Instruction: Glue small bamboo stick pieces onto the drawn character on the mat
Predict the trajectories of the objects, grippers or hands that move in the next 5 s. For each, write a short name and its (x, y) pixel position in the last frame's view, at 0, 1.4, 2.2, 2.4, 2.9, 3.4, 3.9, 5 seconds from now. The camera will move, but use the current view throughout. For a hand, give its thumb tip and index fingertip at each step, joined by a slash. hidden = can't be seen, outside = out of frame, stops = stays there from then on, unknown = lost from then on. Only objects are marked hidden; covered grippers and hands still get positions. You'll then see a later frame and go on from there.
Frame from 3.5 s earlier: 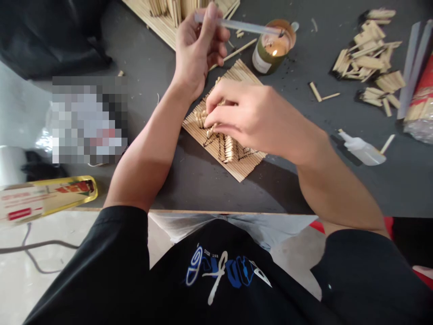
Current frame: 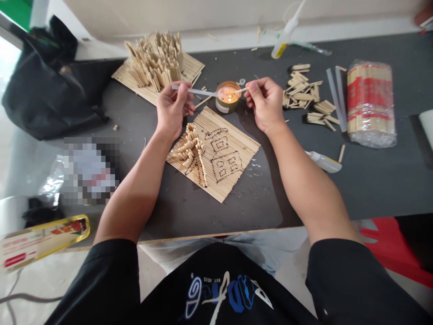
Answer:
left hand: (180, 82)/(188, 88) (188, 82)/(186, 94) stops
right hand: (253, 81)/(242, 82) (252, 84)/(247, 88) (251, 84)/(252, 93) (249, 85)/(252, 95) (246, 85)/(250, 96) (248, 85)/(250, 93) (246, 88)/(250, 95) (252, 80)/(255, 94)

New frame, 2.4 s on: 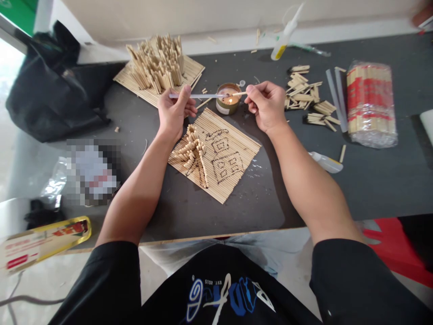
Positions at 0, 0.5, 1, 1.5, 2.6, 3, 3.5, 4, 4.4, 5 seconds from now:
left hand: (184, 80)/(184, 98) (188, 80)/(186, 98) (186, 80)/(187, 100) (185, 77)/(187, 100) (188, 85)/(185, 99) (187, 88)/(187, 97) (190, 90)/(188, 96) stops
right hand: (250, 86)/(253, 96) (246, 86)/(250, 97) (249, 86)/(251, 95) (246, 89)/(250, 96) (252, 81)/(255, 95) (254, 82)/(255, 92) (256, 81)/(258, 90) (254, 82)/(256, 94) (254, 83)/(255, 92) (250, 81)/(251, 87)

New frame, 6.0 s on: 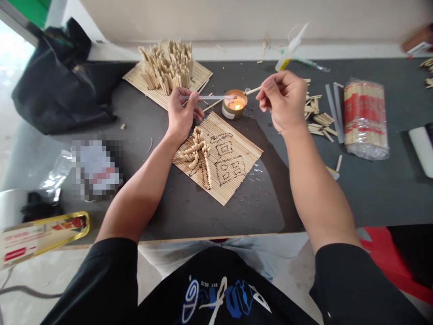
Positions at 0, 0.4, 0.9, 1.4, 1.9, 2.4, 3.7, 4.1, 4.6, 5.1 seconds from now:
short bamboo stick piece: (254, 90) (192, 159) hidden hidden hidden hidden hidden (189, 169) hidden hidden
left hand: (199, 91)/(193, 96) (198, 91)/(193, 97) (195, 97)/(186, 95) (198, 87)/(195, 98) (200, 89)/(196, 99) (200, 88)/(196, 99) (199, 89)/(197, 95) (198, 84)/(193, 95) (201, 79)/(196, 94) (198, 78)/(197, 95)
right hand: (263, 79)/(263, 86) (200, 151)/(198, 151) (188, 164)/(184, 175) (184, 167)/(185, 177) (183, 172)/(183, 179) (182, 172)/(185, 180) (187, 165)/(189, 170) (189, 167)/(188, 164) (187, 166)/(192, 168) (187, 164)/(192, 168)

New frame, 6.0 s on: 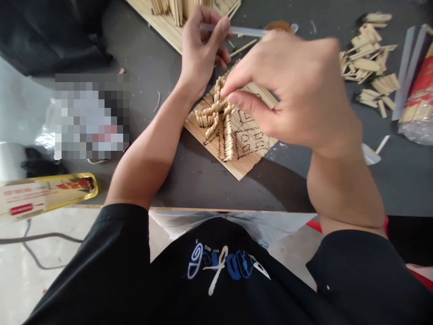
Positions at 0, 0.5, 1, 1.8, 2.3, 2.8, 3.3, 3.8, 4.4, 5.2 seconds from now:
translucent hot glue stick: (240, 31) (244, 28) (242, 30) (244, 27) (243, 26) (240, 17) stops
small bunch of bamboo pieces: (339, 63) (339, 63) (339, 63) (339, 63) (338, 56) (347, 30) (341, 40) (323, 47) stops
left hand: outside/(221, 30) (224, 8)/(217, 27) (225, 9)/(212, 27) (226, 11)/(212, 27) (228, 9)/(214, 23) (221, 6)/(210, 18) (223, 6)/(212, 15) (220, 6)/(213, 16) (220, 6)/(216, 17) (221, 10)/(215, 17)
right hand: (233, 92)/(223, 95) (346, 43)/(322, 72) (328, 100)/(326, 96) (342, 77)/(343, 71) (315, 72)/(335, 62) (334, 47)/(335, 44) (316, 58)/(322, 52) (309, 59)/(308, 59) (309, 58)/(312, 60) (313, 56)/(311, 58)

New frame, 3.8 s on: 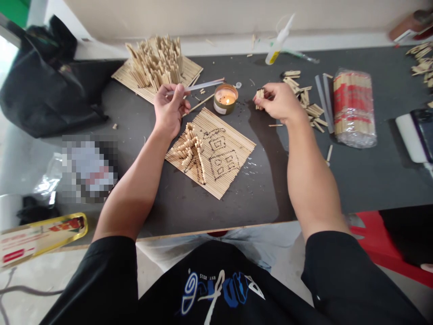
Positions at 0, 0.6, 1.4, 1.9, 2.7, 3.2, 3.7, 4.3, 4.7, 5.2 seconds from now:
small bunch of bamboo pieces: (260, 96) (260, 95) (260, 95) hidden hidden (271, 102) stops
bamboo stick piece: hidden hidden hidden hidden (258, 99) (291, 79) (312, 63) (292, 69) (313, 44) (303, 57)

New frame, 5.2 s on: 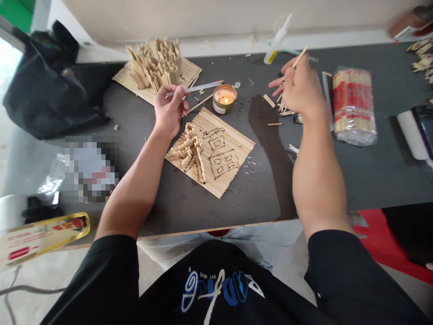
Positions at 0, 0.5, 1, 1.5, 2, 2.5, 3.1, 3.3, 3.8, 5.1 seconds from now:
bamboo stick piece: (300, 56) (318, 43) (296, 50) (282, 62) (272, 72) (262, 75) (260, 78) (259, 78) (256, 78) (253, 87)
left hand: (179, 83)/(179, 93) (173, 84)/(179, 93) (181, 84)/(178, 93) (181, 87)/(177, 93) (178, 85)/(178, 93) (186, 86)/(180, 94) (189, 89)/(181, 95) (189, 89)/(181, 95) (193, 92)/(185, 95) (194, 87)/(182, 98)
right hand: (288, 67)/(280, 73) (308, 53)/(292, 63) (299, 54)/(279, 69) (287, 63)/(273, 81) (266, 77)/(262, 84) (256, 77)/(257, 74) (255, 79)/(255, 74) (257, 80)/(252, 82) (254, 81)/(250, 84) (252, 83)/(252, 87)

